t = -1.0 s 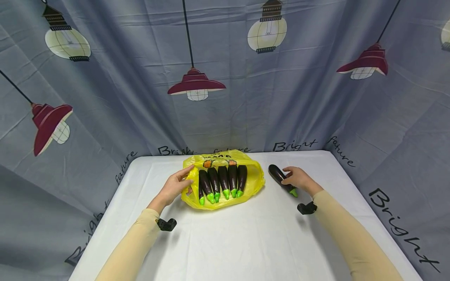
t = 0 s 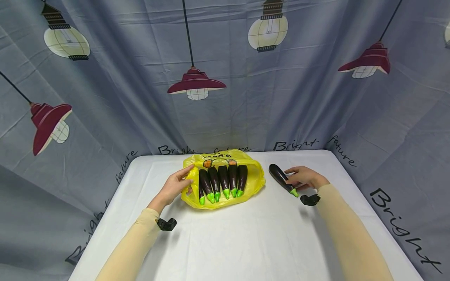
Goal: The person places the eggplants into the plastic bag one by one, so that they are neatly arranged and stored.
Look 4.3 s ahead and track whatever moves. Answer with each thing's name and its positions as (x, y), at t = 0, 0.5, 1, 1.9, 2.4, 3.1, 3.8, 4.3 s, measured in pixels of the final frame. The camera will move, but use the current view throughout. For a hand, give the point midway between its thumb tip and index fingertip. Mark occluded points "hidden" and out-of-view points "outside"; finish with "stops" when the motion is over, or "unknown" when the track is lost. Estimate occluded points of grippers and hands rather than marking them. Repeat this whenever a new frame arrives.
dark purple eggplant with green stem: (282, 179) (282, 179) (282, 179) (273, 181) (261, 181) (251, 178) stops
right hand: (291, 178) (290, 181) (290, 180) (284, 182) (272, 184) (259, 180) stops

